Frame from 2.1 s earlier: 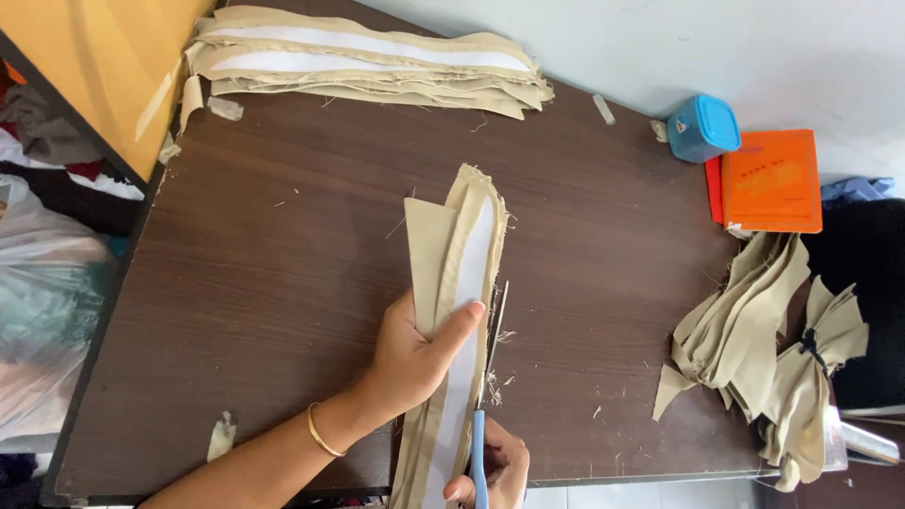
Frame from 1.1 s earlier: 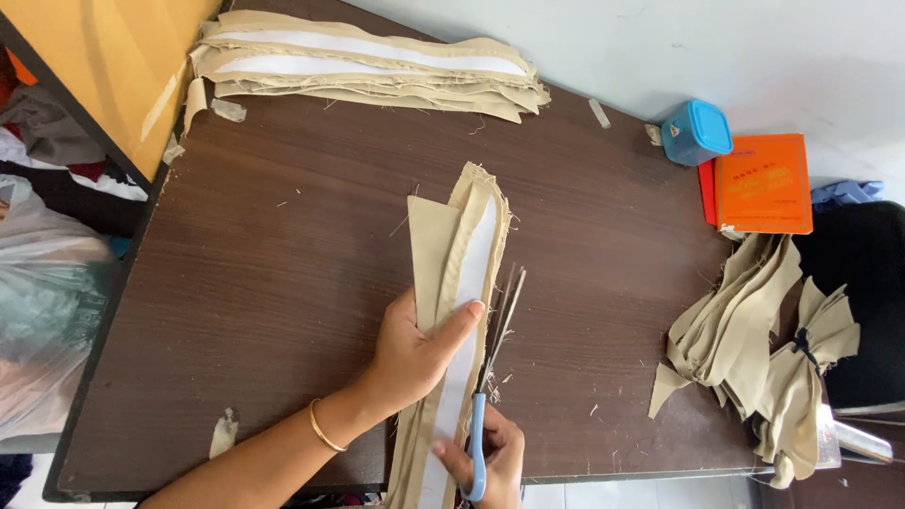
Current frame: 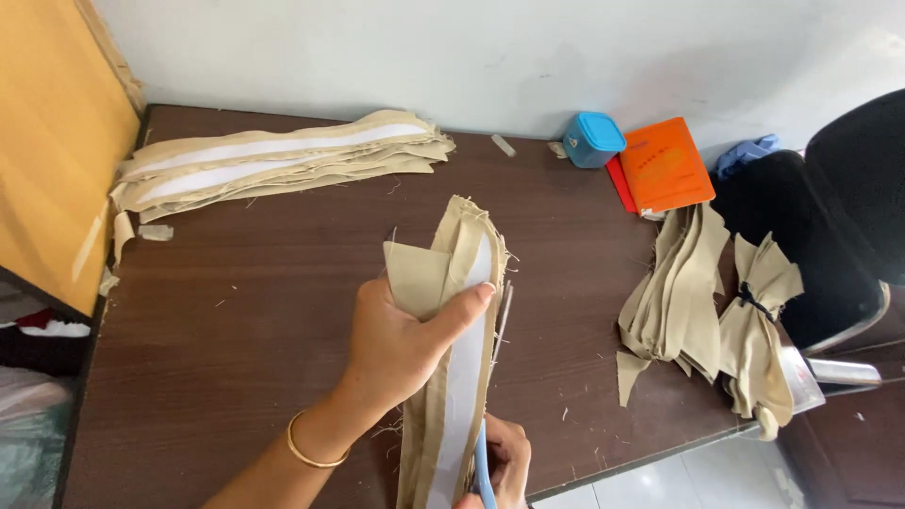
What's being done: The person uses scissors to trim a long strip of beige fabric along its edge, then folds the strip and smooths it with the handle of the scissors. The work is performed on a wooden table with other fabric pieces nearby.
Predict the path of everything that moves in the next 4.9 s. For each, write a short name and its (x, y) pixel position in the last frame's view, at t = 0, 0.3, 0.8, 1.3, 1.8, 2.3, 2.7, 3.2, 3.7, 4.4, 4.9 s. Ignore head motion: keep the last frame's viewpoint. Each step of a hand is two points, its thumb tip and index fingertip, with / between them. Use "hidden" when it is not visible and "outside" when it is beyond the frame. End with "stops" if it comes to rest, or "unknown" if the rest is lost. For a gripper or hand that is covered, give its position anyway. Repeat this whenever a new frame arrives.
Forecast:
blue-handled scissors: (488, 396) (468, 398) (452, 411) (464, 395) (477, 382) (497, 380) (497, 373) (516, 375) (516, 366) (542, 370) (528, 395)
beige fabric strip with white interfacing: (452, 403) (444, 401) (438, 408) (443, 405) (444, 402) (458, 405) (454, 404) (453, 411) (451, 412) (409, 430) (366, 445)
left hand: (484, 290)/(426, 336) (476, 279)/(452, 318) (481, 288)/(422, 331) (485, 290)/(444, 328) (489, 293)/(429, 331) (502, 307)/(441, 345) (502, 308)/(442, 348) (510, 321)/(455, 355) (510, 323)/(444, 355) (514, 345)/(506, 352) (502, 344)/(452, 361)
right hand: (462, 506)/(474, 477) (448, 494)/(460, 425) (439, 506)/(467, 481) (442, 497)/(468, 465) (439, 477)/(490, 462) (464, 492)/(495, 465) (453, 463)/(500, 458) (494, 484)/(486, 448) (485, 462)/(500, 435) (462, 440)/(478, 403) (511, 498)/(510, 470)

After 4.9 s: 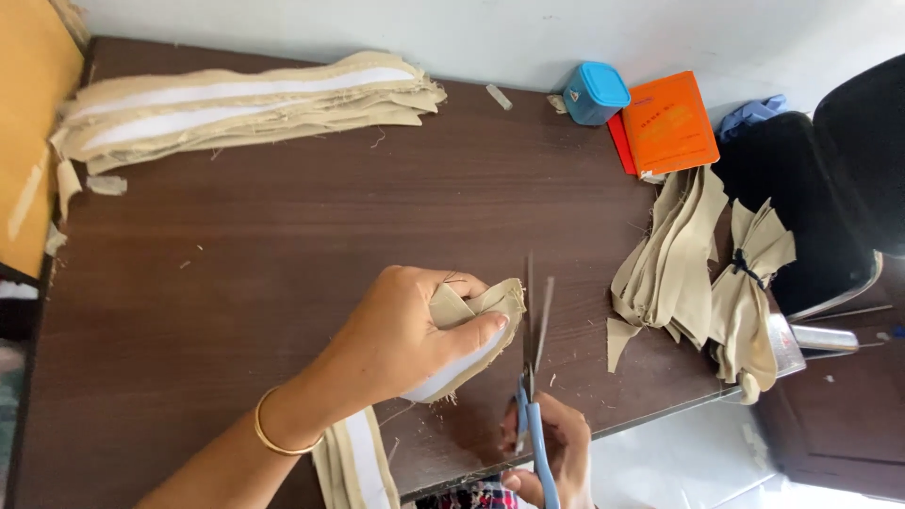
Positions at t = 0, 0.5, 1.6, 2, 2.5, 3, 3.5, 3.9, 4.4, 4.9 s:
blue-handled scissors: (530, 379) (529, 388) (539, 391) (558, 386) (570, 284) (560, 254) stops
beige fabric strip with white interfacing: (346, 424) (338, 435) (332, 425) (329, 421) (336, 401) (301, 369) (308, 362) (298, 328) (397, 327) (478, 303)
left hand: (498, 317)/(443, 335) (499, 331)/(442, 335) (494, 335)/(489, 327) (496, 333)/(490, 329) (390, 294)/(367, 335) (287, 241)/(263, 293) (290, 198)/(237, 256) (211, 140)/(174, 207) (332, 151)/(351, 150) (358, 197)/(351, 173)
right hand: (503, 477)/(501, 444) (504, 496)/(513, 455) (507, 461)/(537, 464) (533, 466)/(554, 460) (569, 347)/(591, 310) (577, 301)/(580, 308) (404, 323)/(392, 278) outside (488, 363)/(475, 336) (387, 235)/(402, 190)

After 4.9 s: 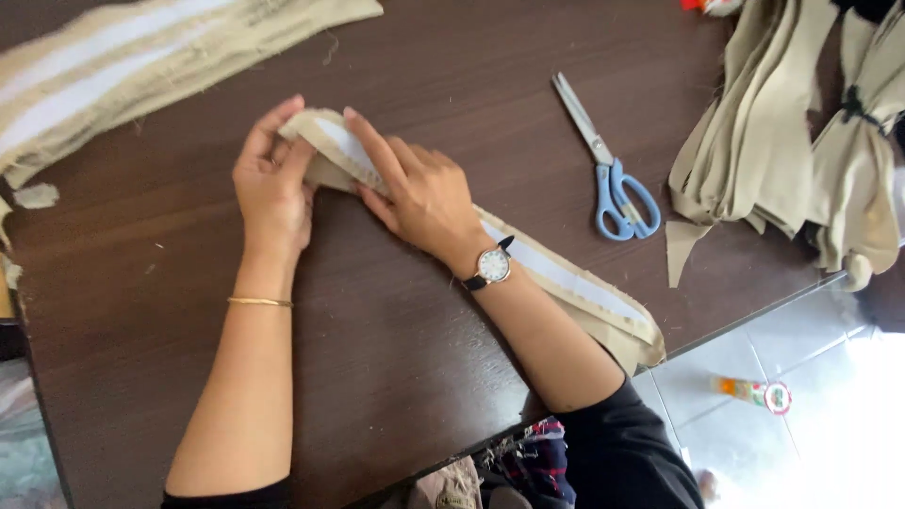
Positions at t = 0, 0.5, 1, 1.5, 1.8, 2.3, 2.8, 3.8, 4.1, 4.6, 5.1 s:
beige fabric strip with white interfacing: (488, 238) (497, 230) (518, 241) (517, 240) (518, 242) (485, 258) (485, 268) (490, 276) (484, 277) (501, 289) (406, 200)
left hand: (310, 134)/(292, 103) (325, 134)/(311, 110) (370, 151)/(359, 127) (383, 161)/(381, 145) (381, 156)/(380, 136) (390, 162)/(386, 148) (390, 166)/(386, 151) (393, 169)/(392, 180) (398, 178)/(397, 191) (373, 153)/(383, 137) (255, 121)/(261, 112)
right hand: (353, 181)/(350, 117) (363, 174)/(351, 122) (394, 160)/(381, 140) (395, 154)/(379, 137) (399, 155)/(388, 143) (414, 155)/(397, 149) (404, 161)/(389, 152) (411, 171)/(411, 188) (405, 175)/(416, 178) (425, 200)/(435, 205) (448, 215)/(453, 194)

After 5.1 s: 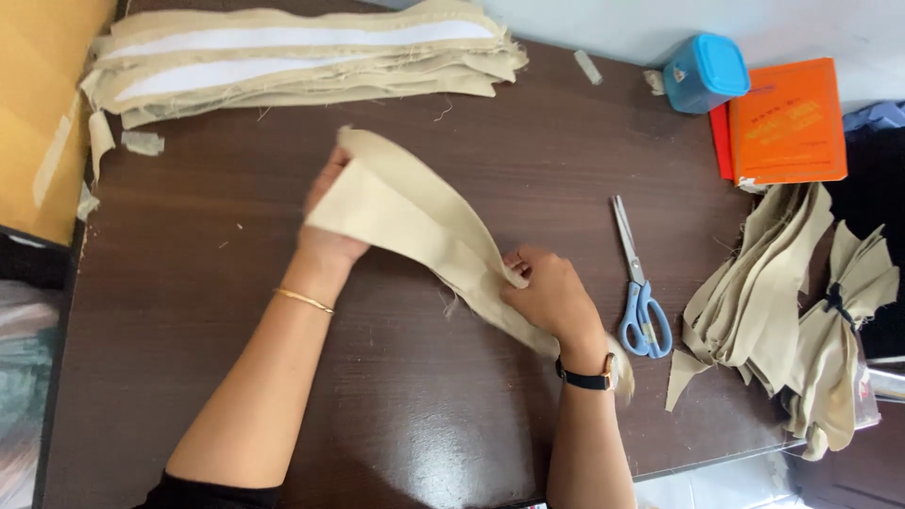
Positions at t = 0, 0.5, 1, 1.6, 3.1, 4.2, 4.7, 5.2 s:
beige fabric strip with white interfacing: (467, 262) (458, 212) (402, 214) (376, 224) (367, 258) (387, 354) (350, 337) (350, 335)
left hand: (363, 151)/(371, 146) (238, 94)/(259, 124) (546, 265)/(572, 208) (513, 229)/(533, 209) (541, 238)/(561, 233) (531, 247)/(526, 277) (558, 274)/(554, 271) (539, 267)/(562, 271)
right hand: (500, 288)/(507, 270) (650, 233)/(657, 210) (597, 241)/(659, 235) (551, 237)/(572, 232) (558, 243)/(568, 249) (569, 240)/(553, 255) (566, 244)/(568, 243) (571, 241)/(572, 250)

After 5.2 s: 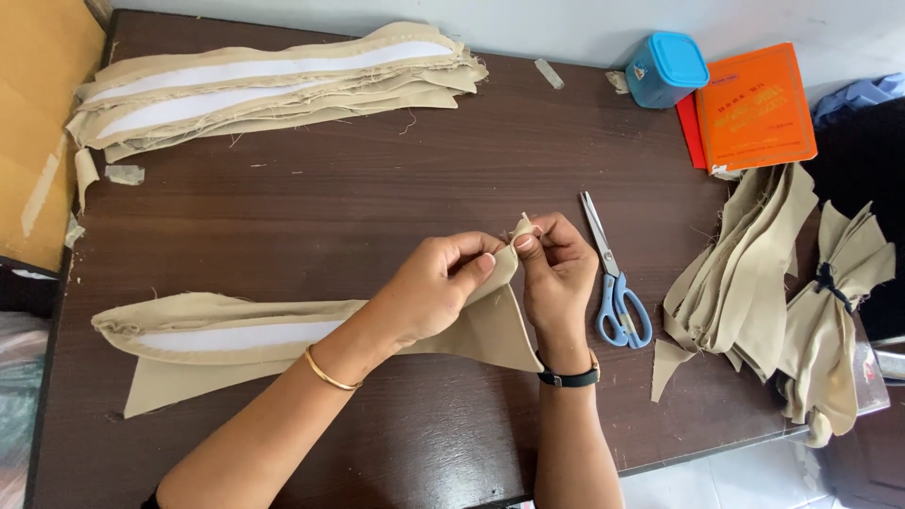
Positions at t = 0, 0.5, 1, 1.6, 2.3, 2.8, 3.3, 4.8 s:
blue-handled scissors: (609, 264) (609, 264) (609, 264) (609, 264) (609, 264) (609, 264) (609, 264) (569, 254)
beige fabric strip with white interfacing: (311, 332) (330, 318) (342, 304) (338, 278) (360, 305) (360, 303) (423, 318) (453, 225)
left hand: (491, 257)/(515, 260) (504, 251)/(516, 253) (508, 274)/(514, 286) (527, 261)/(518, 236) (457, 257)/(440, 255) (450, 265)/(438, 240) (479, 273)/(451, 258) (453, 279)/(456, 228)
right hand: (519, 230)/(523, 239) (519, 230)/(526, 239) (520, 236)/(526, 248) (506, 250)/(506, 244) (527, 241)/(557, 190) (455, 277)/(503, 231) (476, 275)/(522, 211) (554, 244)/(585, 247)

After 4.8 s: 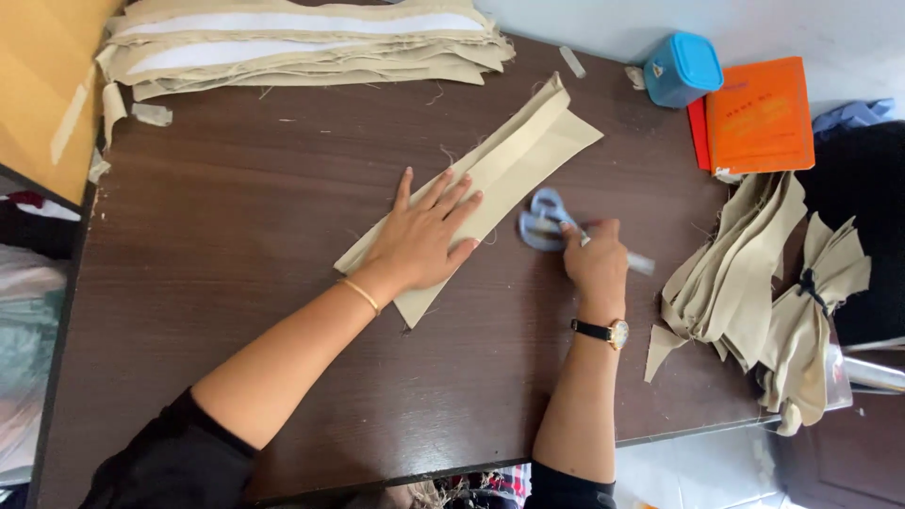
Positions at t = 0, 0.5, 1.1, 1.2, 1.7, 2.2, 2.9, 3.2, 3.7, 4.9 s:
blue-handled scissors: (580, 236) (581, 220) (486, 242) (490, 242) (455, 293) (464, 283) (532, 212) (510, 218) (452, 292) (473, 234)
beige fabric strip with white interfacing: (478, 195) (443, 211) stops
left hand: (476, 246)/(481, 197) (431, 295)/(432, 244) (413, 296)/(430, 258) (414, 300)/(431, 262) (417, 311)/(423, 278) (419, 307)/(427, 279) (420, 307)/(437, 273) (383, 351)/(397, 302) stops
right hand: (567, 225)/(595, 231) (572, 211)/(587, 215) (453, 222)/(454, 188) (468, 224)/(461, 202) (421, 279)/(429, 267) (435, 274)/(446, 264) (500, 198)/(520, 190) (478, 199)/(496, 201) (407, 278)/(433, 298) (435, 216)/(475, 234)

